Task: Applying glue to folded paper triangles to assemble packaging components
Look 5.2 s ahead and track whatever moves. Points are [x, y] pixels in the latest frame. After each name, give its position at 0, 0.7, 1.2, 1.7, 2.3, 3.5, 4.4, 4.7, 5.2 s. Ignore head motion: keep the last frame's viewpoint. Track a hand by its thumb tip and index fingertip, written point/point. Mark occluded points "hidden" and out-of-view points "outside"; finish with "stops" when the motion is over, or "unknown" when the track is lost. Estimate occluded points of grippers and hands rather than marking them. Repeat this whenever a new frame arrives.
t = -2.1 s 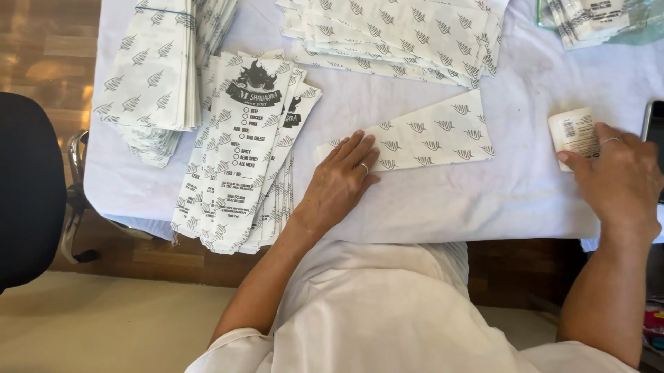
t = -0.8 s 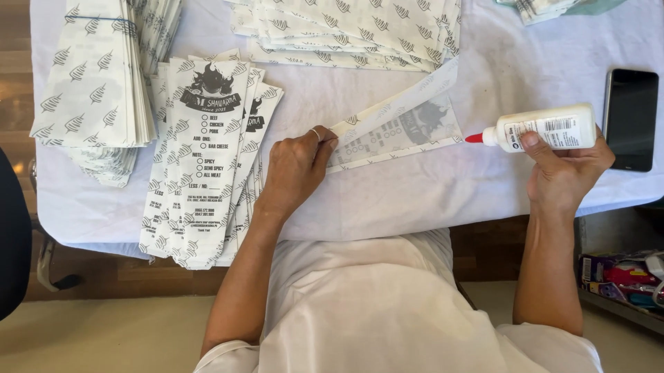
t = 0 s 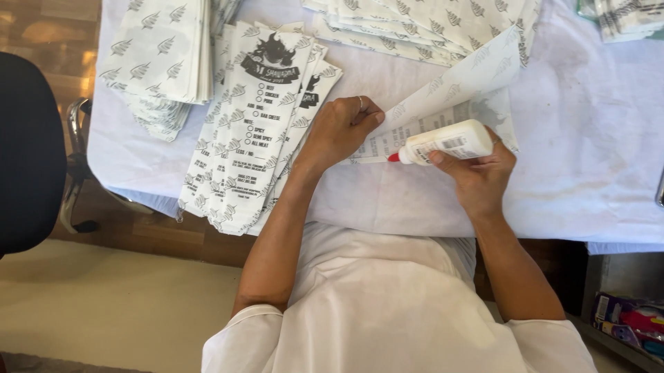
white glue bottle with red tip: [446, 144] [533, 116] [593, 138] stops
folded printed paper wrapper: [441, 107] [432, 127] [443, 125] [442, 125] [439, 126] [443, 127] [441, 125] [447, 174] [435, 70]
left hand: [375, 117]/[378, 120] [384, 160]/[393, 141] [380, 154]/[384, 152] [381, 155]/[386, 154] [349, 158]/[370, 146] [356, 146]/[358, 114] [421, 165]/[422, 117] [413, 214]/[424, 186] [247, 128]/[221, 106]
right hand: [428, 158]/[453, 136] [542, 117]/[571, 107] [498, 149]/[494, 148] [485, 149]/[479, 152] [476, 152]/[471, 148] [458, 161]/[499, 86] [473, 203]/[515, 140] [491, 107]/[517, 78] [484, 99]/[467, 85]

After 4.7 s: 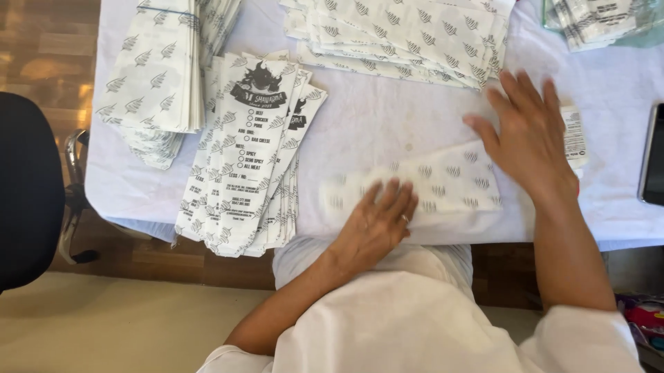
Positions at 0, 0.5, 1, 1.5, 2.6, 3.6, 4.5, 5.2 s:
white glue bottle with red tip: [573, 140] [573, 140] [564, 141] [602, 146] [473, 161] [526, 156] [544, 141] [570, 139]
folded printed paper wrapper: [431, 185] [412, 88] [414, 33] stops
folded printed paper wrapper: [249, 144] [246, 137] [428, 140] [429, 139] [432, 138] [429, 136] [430, 130] [430, 138]
left hand: [405, 225]/[412, 198] [239, 153]/[213, 134] [374, 162]/[371, 150] [384, 159]/[378, 159] [372, 143]/[368, 144] [368, 134]/[365, 142] [368, 136]/[366, 143] [380, 172]/[385, 167]
right hand: [470, 119]/[491, 91] [463, 112]/[445, 100] [564, 160]/[609, 131] [581, 157]/[611, 139] [456, 171]/[487, 157] [515, 158]/[546, 151] [531, 143]/[567, 136] [577, 127]/[580, 128]

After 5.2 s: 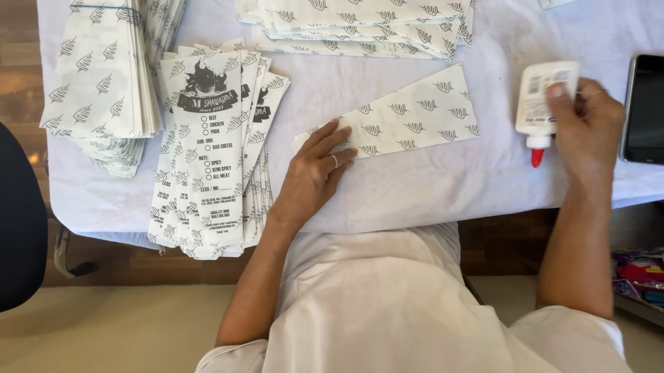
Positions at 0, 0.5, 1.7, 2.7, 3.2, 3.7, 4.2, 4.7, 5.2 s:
white glue bottle with red tip: [545, 105] [533, 107] [533, 107] [533, 107] [533, 107] [533, 107] [533, 107] [533, 107] [578, 102]
folded printed paper wrapper: [399, 118] [388, 118] [380, 119] [376, 122] [385, 120] [392, 151] [366, 2] [365, 16] [365, 16]
folded printed paper wrapper: [212, 147] [212, 147] [212, 147] [212, 147] [212, 147] [212, 147] [231, 129] [393, 113] [397, 112]
left hand: [350, 159]/[354, 154] [327, 147]/[329, 145] [336, 172]/[341, 149] [311, 146]/[282, 120] [313, 146]/[304, 112] [398, 218]/[389, 170] [212, 149]/[189, 132] [322, 152]/[317, 137] [340, 140]/[338, 142]
right hand: [551, 92]/[554, 92] [442, 142]/[439, 143] [403, 140]/[400, 92] [400, 158]/[430, 71] [413, 153]/[456, 83] [458, 145]/[490, 106] [403, 43]/outside [462, 128]/[456, 114] [545, 115]/[581, 91]

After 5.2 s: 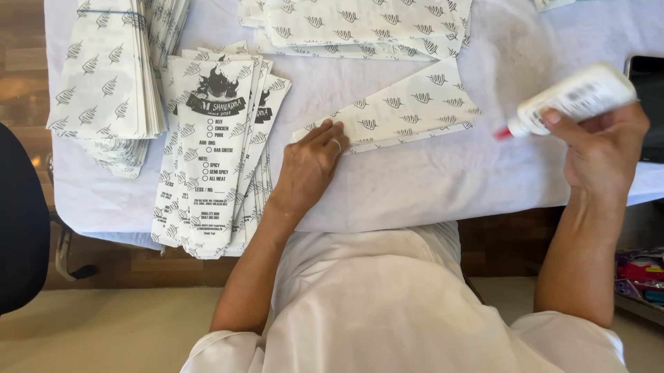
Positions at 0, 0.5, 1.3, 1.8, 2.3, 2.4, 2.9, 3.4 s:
white glue bottle with red tip: [573, 102] [450, 122] [481, 116] [359, 137] [526, 90] [534, 101] [524, 107] [524, 107]
folded printed paper wrapper: [396, 112] [397, 107] [395, 104] [396, 89] [391, 114] [393, 113] [389, 116] [387, 118]
left hand: [341, 139]/[338, 142] [329, 123]/[328, 127] [327, 116]/[327, 125] [319, 111]/[323, 115] [338, 142]/[343, 145] [340, 148]/[347, 145] [333, 152]/[331, 148] [315, 156]/[322, 153]
right hand: [541, 115]/[576, 90] [442, 134]/[469, 115] [474, 122]/[504, 114] [362, 146]/[383, 127] [531, 79]/[543, 71] [541, 86]/[556, 73] [436, 139]/[431, 137] [444, 133]/[440, 135]

